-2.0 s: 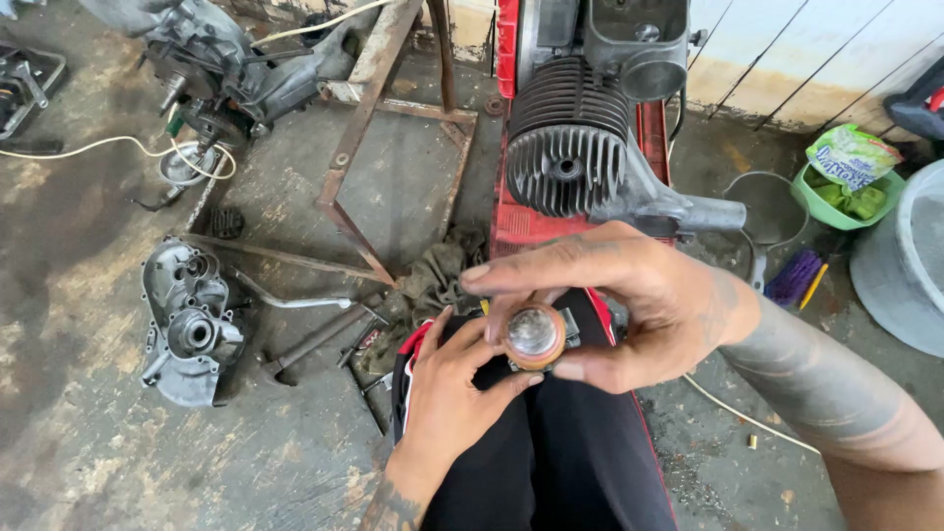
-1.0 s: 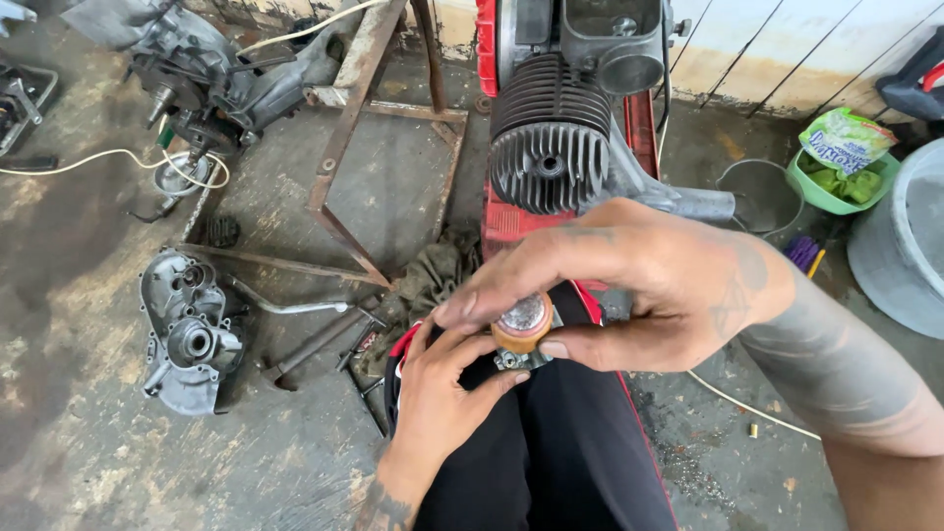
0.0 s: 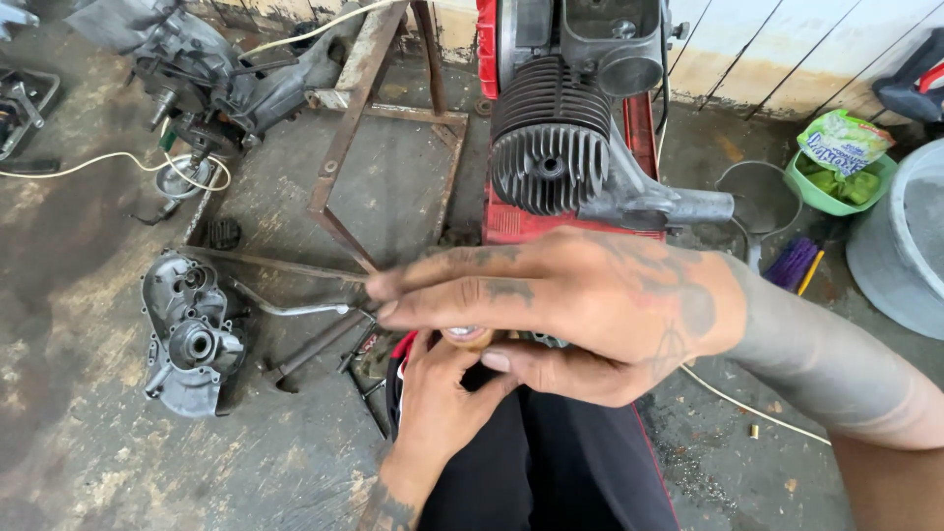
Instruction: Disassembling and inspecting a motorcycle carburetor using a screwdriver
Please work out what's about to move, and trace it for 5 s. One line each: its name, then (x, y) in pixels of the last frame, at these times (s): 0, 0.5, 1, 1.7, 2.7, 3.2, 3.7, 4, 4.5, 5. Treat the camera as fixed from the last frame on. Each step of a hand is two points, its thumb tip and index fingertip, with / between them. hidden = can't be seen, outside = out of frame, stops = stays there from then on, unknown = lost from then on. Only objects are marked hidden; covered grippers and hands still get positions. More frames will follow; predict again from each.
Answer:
wooden-handled screwdriver: (468, 336) (479, 346) (482, 345) hidden (502, 336) (502, 349) (489, 351) (481, 352) (468, 354) hidden
left hand: (513, 380)/(505, 329) (504, 379)/(499, 341) (492, 374)/(494, 345) (499, 372)/(493, 340) (508, 376)/(502, 348) (503, 373)/(503, 343) (490, 390)/(494, 359) (490, 416)/(490, 386) (481, 406)/(476, 378) (504, 396)/(493, 360)
right hand: (497, 356)/(397, 318) (497, 372)/(408, 329) (503, 383)/(401, 293) (439, 400)/(424, 323) (522, 364)/(411, 300) (497, 385)/(421, 310) (458, 363)/(412, 296) (509, 377)/(408, 311) (465, 382)/(404, 311) (462, 347)/(416, 281)

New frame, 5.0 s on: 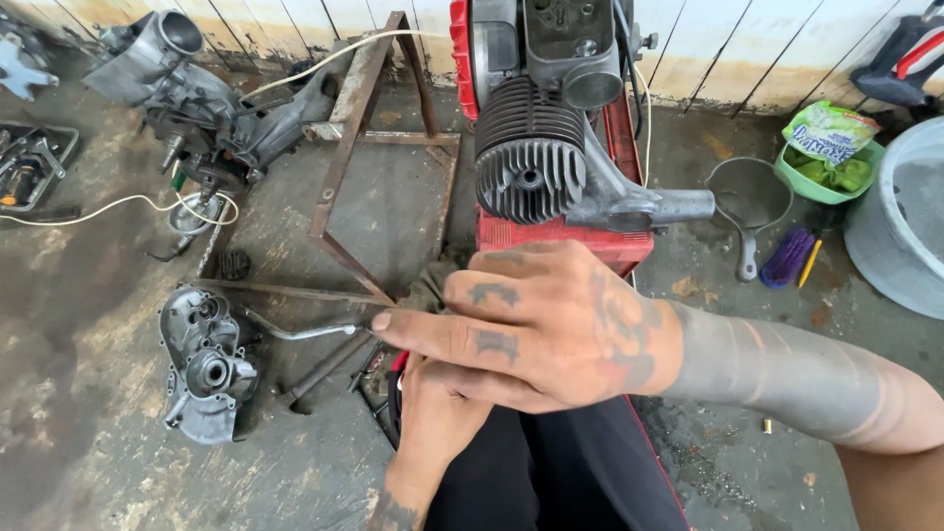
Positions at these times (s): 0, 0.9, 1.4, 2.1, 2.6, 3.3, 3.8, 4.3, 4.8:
wooden-handled screwdriver: hidden hidden hidden (481, 357) (457, 354) (476, 352) (454, 348) (550, 279) (687, 255)
small grey metal carburetor: hidden hidden hidden hidden (500, 368) hidden hidden (534, 351) (534, 353)
left hand: (504, 417)/(491, 381) (504, 375)/(489, 345) (497, 388)/(489, 360) (505, 386)/(496, 355) (492, 443)/(477, 415) (468, 475)/(458, 457) (481, 436)/(465, 410) (532, 392)/(512, 348) (536, 391)/(512, 328)
right hand: (441, 374)/(388, 316) (428, 398)/(382, 308) (434, 417)/(387, 361) (437, 363)/(439, 326) (470, 383)/(409, 328) (497, 379)/(433, 336) (469, 383)/(427, 309) (555, 283)/(528, 202) (769, 187)/(773, 101)

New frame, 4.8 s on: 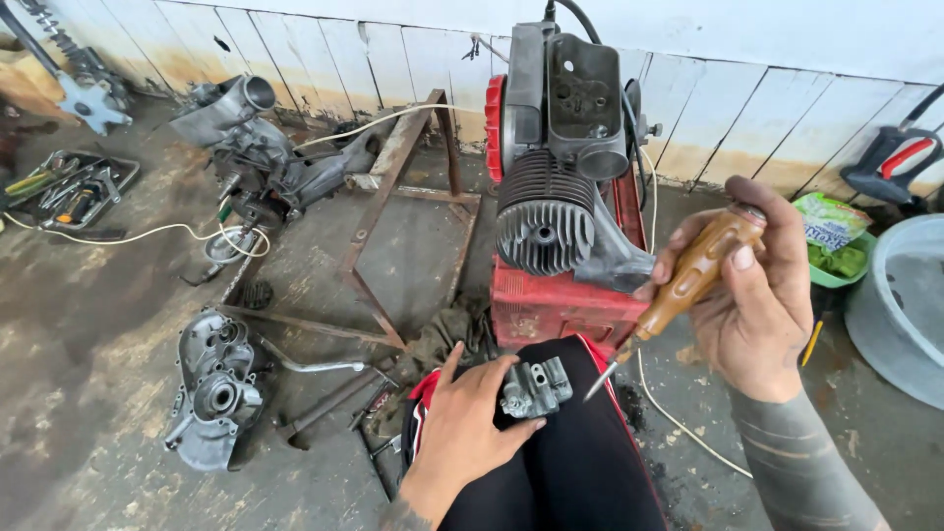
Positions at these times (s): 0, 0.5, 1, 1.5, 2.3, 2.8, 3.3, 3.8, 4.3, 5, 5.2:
wooden-handled screwdriver: (673, 299) (688, 289) (649, 288) (650, 296) (652, 300) (646, 301) (652, 304) (654, 306) (647, 298) (655, 311) (658, 314)
left hand: (533, 424)/(515, 361) (543, 407)/(518, 329) (552, 410)/(539, 347) (553, 411)/(540, 349) (553, 413)/(541, 352) (553, 414)/(540, 352) (551, 418)/(538, 360) (562, 416)/(552, 370) stops
right hand: (737, 247)/(740, 182) (777, 241)/(791, 181) (708, 258)/(731, 198) (714, 264)/(729, 206) (695, 274)/(728, 225) (704, 277)/(685, 200) (704, 284)/(699, 208) (707, 282)/(704, 210) (702, 267)/(685, 208) (731, 294)/(711, 227) (711, 291)/(733, 188)

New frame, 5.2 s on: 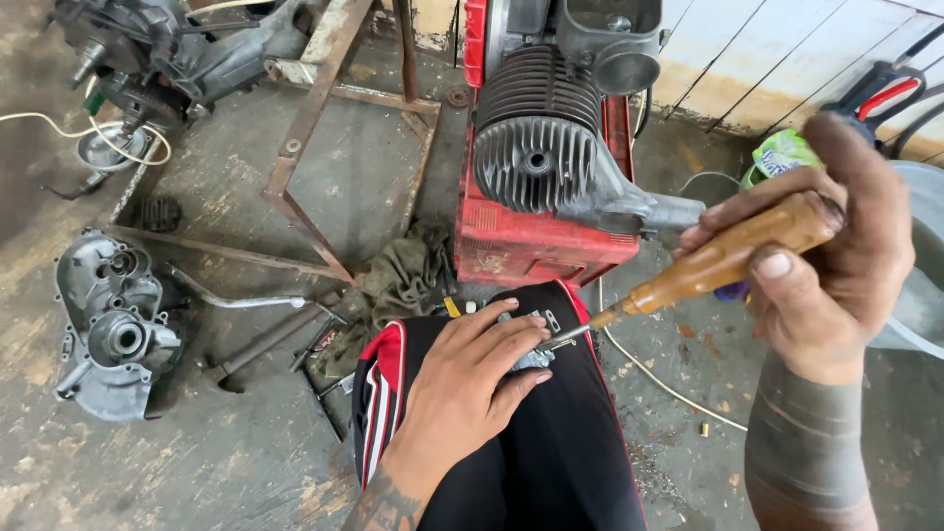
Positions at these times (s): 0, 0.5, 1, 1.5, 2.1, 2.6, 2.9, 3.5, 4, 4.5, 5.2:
wooden-handled screwdriver: (690, 274) (686, 273) (683, 276) (687, 277) (681, 274) (679, 273) (686, 278) (687, 285) (687, 287) (685, 289) (687, 330)
small grey metal carburetor: (531, 350) (527, 349) (526, 350) (527, 350) (528, 351) (527, 353) (526, 352) (524, 355) (524, 354) (526, 358) (523, 372)
left hand: (548, 374)/(544, 335) (544, 372)/(538, 333) (542, 373)/(538, 331) (541, 372)/(539, 332) (543, 377)/(540, 335) (546, 378)/(540, 336) (544, 375)/(539, 333) (542, 379)/(538, 338) (542, 378)/(538, 339) (545, 381)/(541, 340) (537, 389)/(535, 318)
right hand: (765, 251)/(824, 120) (754, 260)/(770, 167) (774, 263)/(784, 180) (791, 267)/(776, 143) (777, 268)/(770, 167) (731, 250)/(764, 172) (764, 265)/(782, 167) (771, 274)/(781, 179) (787, 279)/(782, 200) (781, 268)/(789, 219) (761, 345)/(731, 289)

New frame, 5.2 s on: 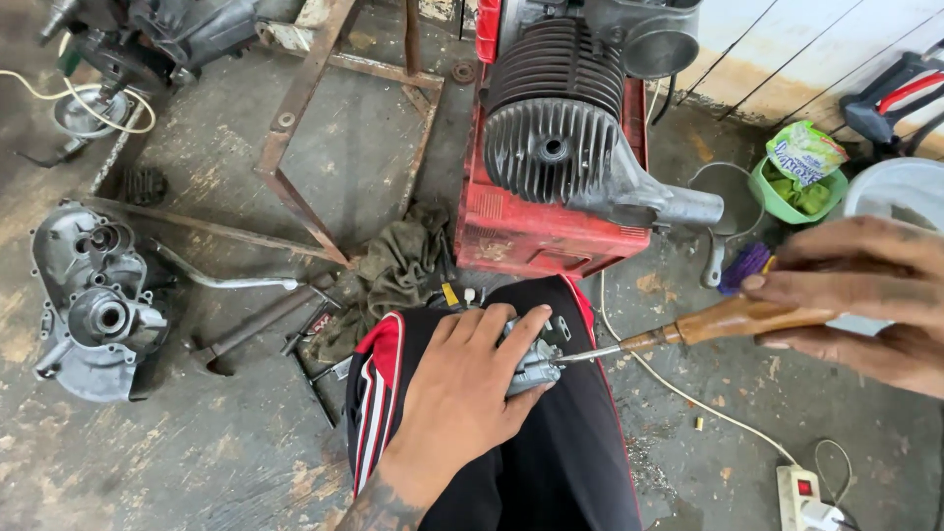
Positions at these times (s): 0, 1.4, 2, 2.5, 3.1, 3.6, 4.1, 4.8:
wooden-handled screwdriver: (705, 324) (704, 384) (695, 378) (696, 396) (698, 387) (691, 392) (706, 406) (692, 409)
left hand: (543, 380)/(545, 306) (537, 389)/(555, 320) (539, 390)/(551, 324) (531, 393)/(551, 326) (535, 396)/(552, 330) (526, 399)/(547, 328) (528, 398)/(552, 327) (526, 396)/(559, 327)
right hand: (784, 344)/(760, 284) (754, 403)/(732, 389) (753, 371)/(726, 346) (717, 419)/(748, 432) (746, 396)/(750, 361) (740, 420)/(729, 367) (745, 458)/(743, 392) (745, 442)/(730, 400)

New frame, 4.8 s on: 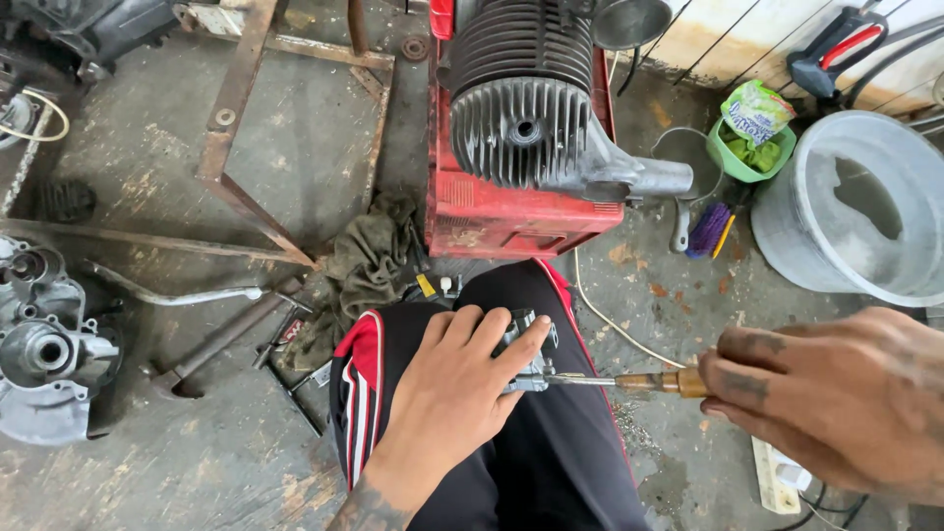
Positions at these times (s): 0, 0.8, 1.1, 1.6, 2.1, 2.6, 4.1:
wooden-handled screwdriver: (680, 383) (706, 385) (702, 383) (699, 353) (763, 375) (725, 364) (737, 382)
small grey metal carburetor: (527, 360) (542, 369) (545, 362) (541, 354) (537, 363) (542, 365) (547, 366)
left hand: (516, 389)/(544, 317) (539, 392)/(561, 331) (535, 391)/(564, 324) (534, 389)/(561, 318) (533, 393)/(560, 330) (528, 399)/(570, 339) (531, 403)/(555, 354)
right hand: (732, 410)/(715, 371) (743, 412)/(750, 395) (738, 405)/(730, 368) (750, 373)/(738, 348) (843, 411)/(818, 356) (785, 375)/(757, 355) (779, 351)/(746, 387)

